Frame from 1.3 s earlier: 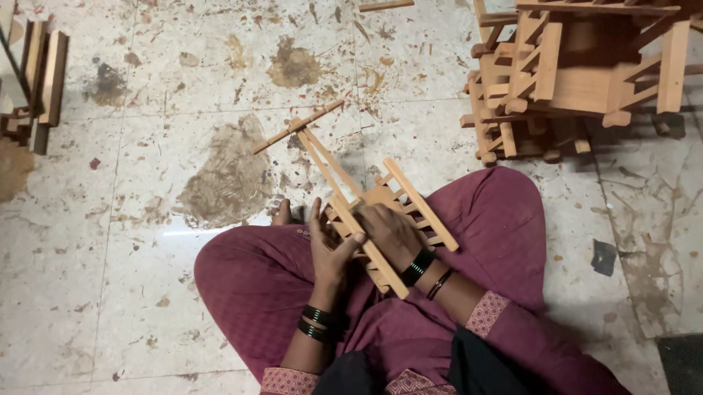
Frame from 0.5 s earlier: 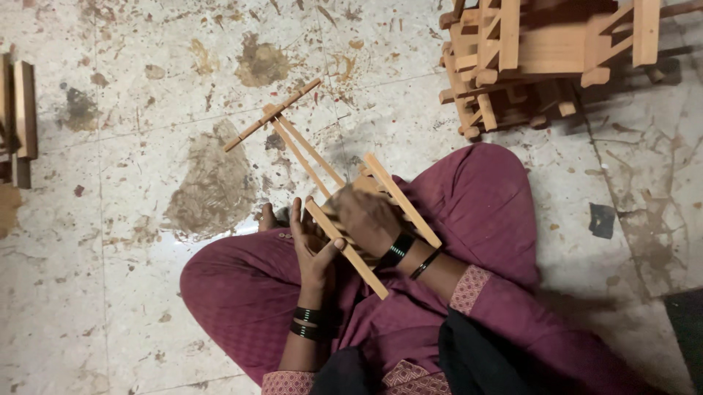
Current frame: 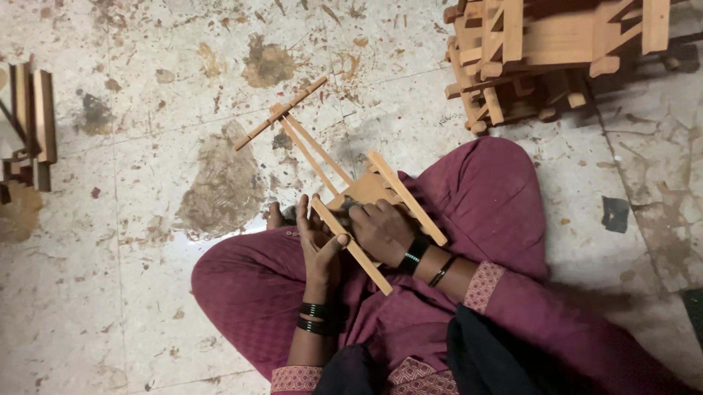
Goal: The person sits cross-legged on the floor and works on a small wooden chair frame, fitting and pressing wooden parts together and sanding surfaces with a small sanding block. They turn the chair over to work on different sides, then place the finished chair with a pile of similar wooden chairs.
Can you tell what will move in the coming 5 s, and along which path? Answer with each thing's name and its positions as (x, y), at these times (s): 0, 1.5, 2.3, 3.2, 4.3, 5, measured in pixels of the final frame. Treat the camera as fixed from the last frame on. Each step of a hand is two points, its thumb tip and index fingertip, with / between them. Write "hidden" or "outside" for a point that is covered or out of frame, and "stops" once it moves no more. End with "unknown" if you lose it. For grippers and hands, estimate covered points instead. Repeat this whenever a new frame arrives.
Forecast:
small wooden cart-like chair frame with T-shaped handle: (360, 200) (390, 232) (385, 223) (381, 214) (385, 209) (383, 207)
small grey folded sandpaper piece: (346, 208) (417, 149) (402, 148) (378, 173) (399, 131) (417, 110)
left hand: (344, 236)/(304, 194) (371, 233)/(358, 175) (358, 226)/(351, 178) (377, 191)/(347, 162) (375, 188)/(350, 167) (364, 162)/(358, 162)
right hand: (348, 224)/(345, 209) (427, 152)/(411, 155) (411, 153)/(402, 151) (393, 169)/(383, 165) (408, 142)/(408, 143) (416, 112)/(409, 99)

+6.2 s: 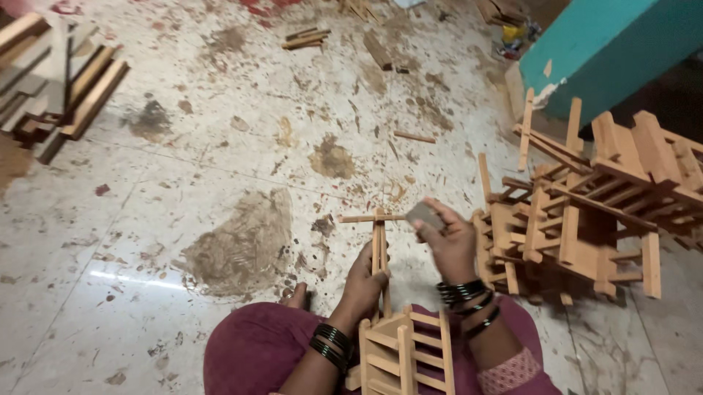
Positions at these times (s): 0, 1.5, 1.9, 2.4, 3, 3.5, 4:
small wooden cart-like chair frame with T-shaped handle: (391, 334) (397, 345) stops
small grey folded sandpaper piece: (424, 216) (402, 232) (387, 225) (384, 227) (382, 223) (405, 230) (400, 231)
left hand: (386, 274)/(382, 241) (393, 282)/(389, 245) (390, 282)/(385, 247) (387, 286)/(384, 247) (386, 287)/(380, 249) (390, 288)/(387, 258) (387, 289)/(384, 253)
right hand: (416, 222)/(423, 200) (400, 232)/(398, 230) (384, 222)/(387, 225) (382, 228)/(389, 232) (377, 227)/(384, 232) (403, 229)/(406, 237) (399, 229)/(402, 234)

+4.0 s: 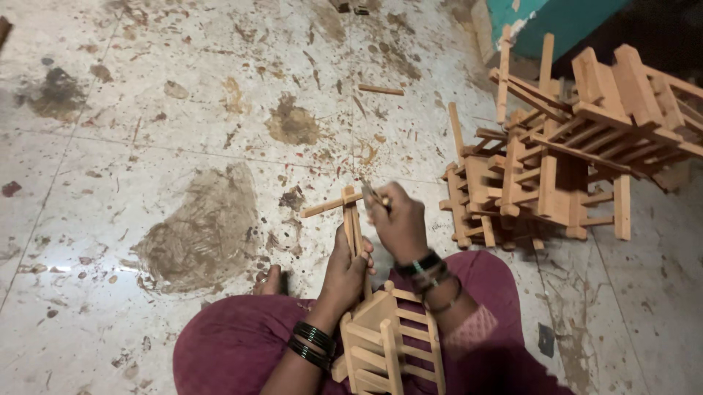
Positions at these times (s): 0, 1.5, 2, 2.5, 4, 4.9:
small grey folded sandpaper piece: (372, 195) (388, 196) (388, 198) (340, 199) (340, 213) (360, 196)
left hand: (363, 256)/(357, 219) (366, 256)/(359, 222) (367, 254)/(359, 219) (374, 251)/(378, 238) (361, 249)/(354, 218) (369, 258)/(363, 223)
right hand: (371, 194)/(375, 198) (386, 194)/(388, 197) (382, 197)/(381, 196) (338, 203)/(339, 198) (349, 220)/(345, 204) (373, 189)/(360, 188)

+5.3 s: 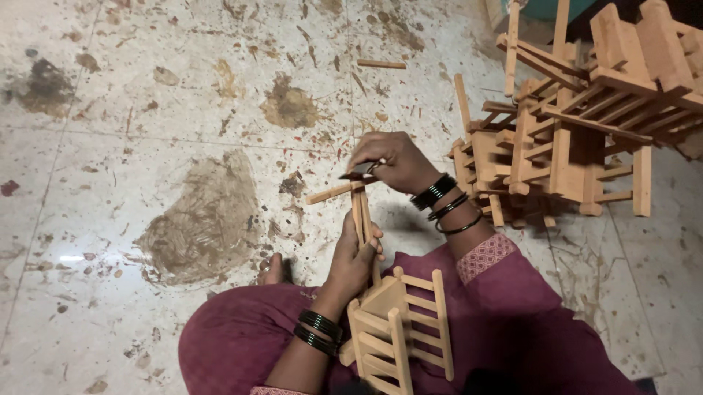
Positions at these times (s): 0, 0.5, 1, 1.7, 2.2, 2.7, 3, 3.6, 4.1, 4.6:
small wooden cart-like chair frame with T-shaped handle: (383, 301) (367, 306) (369, 305) (373, 299) (376, 298) (380, 279) (364, 269) (340, 248) (367, 262) (367, 264)
small grey folded sandpaper piece: (359, 172) (297, 207) (320, 206) (335, 189) (376, 176) (453, 215) (397, 267) (414, 393) (405, 290) (371, 257)
left hand: (373, 242)/(367, 208) (368, 238)/(364, 213) (369, 236)/(364, 213) (363, 239)/(353, 209) (365, 239)/(356, 206) (356, 240)/(362, 220) (340, 224)/(351, 208) (282, 206)/(293, 184) (328, 211)/(341, 217) (324, 221)/(337, 211)
right hand: (368, 165)/(354, 166) (317, 214)/(306, 200) (339, 213)/(332, 195) (349, 199)/(334, 187) (387, 183)/(371, 173) (454, 219)/(455, 207) (409, 275)/(401, 258) outside (415, 297)/(407, 281) (385, 286)/(374, 256)

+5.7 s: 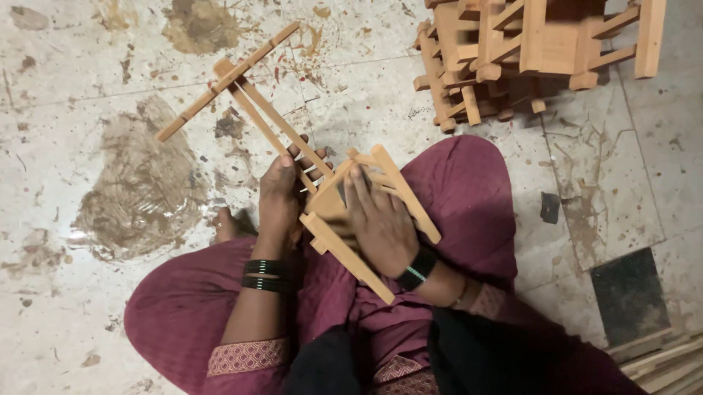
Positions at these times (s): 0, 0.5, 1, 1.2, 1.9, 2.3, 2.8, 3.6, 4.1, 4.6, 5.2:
small grey folded sandpaper piece: (346, 192) (342, 193) (343, 200) (345, 200) (349, 174) (356, 186) (349, 194) (362, 203) (352, 186) (358, 193) (357, 211)
right hand: (365, 214)/(351, 182) (371, 221)/(356, 181) (366, 212)/(351, 180) (368, 222)/(353, 189) (365, 234)/(359, 174) (363, 244)/(362, 182) (362, 235)/(362, 178) (367, 241)/(377, 179) (366, 242)/(363, 196) (372, 246)/(359, 194) (381, 253)/(364, 204)

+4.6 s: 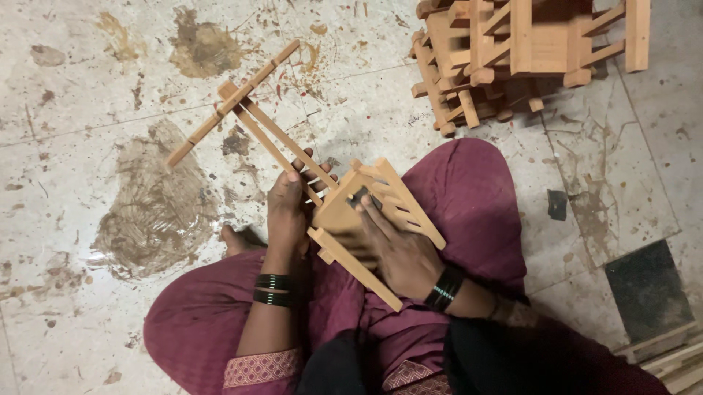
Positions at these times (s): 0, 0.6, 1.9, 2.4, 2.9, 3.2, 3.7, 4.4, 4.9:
small wooden cart-like chair frame with T-shaped handle: (346, 210) (346, 211) (348, 206) (349, 206) (352, 205) (350, 206) (356, 201) (357, 205) (360, 192)
small grey folded sandpaper piece: (362, 201) (363, 219) (362, 241) (338, 200) (333, 216) (331, 221) (341, 196) (273, 94) (361, 207)
left hand: (293, 172)/(310, 154) (290, 170)/(307, 155) (290, 167)/(306, 154) (291, 167)/(309, 153) (295, 166)/(312, 154) (296, 166)/(312, 154) (302, 160)/(320, 145) (288, 155)/(328, 149) (324, 161)/(317, 140)
right hand: (379, 253)/(363, 202) (389, 259)/(369, 211) (369, 243)/(364, 223) (340, 222)/(339, 207) (339, 234)/(328, 212) (337, 246)/(334, 234) (341, 227)/(337, 214) (291, 114)/(269, 99) (377, 214)/(360, 198)

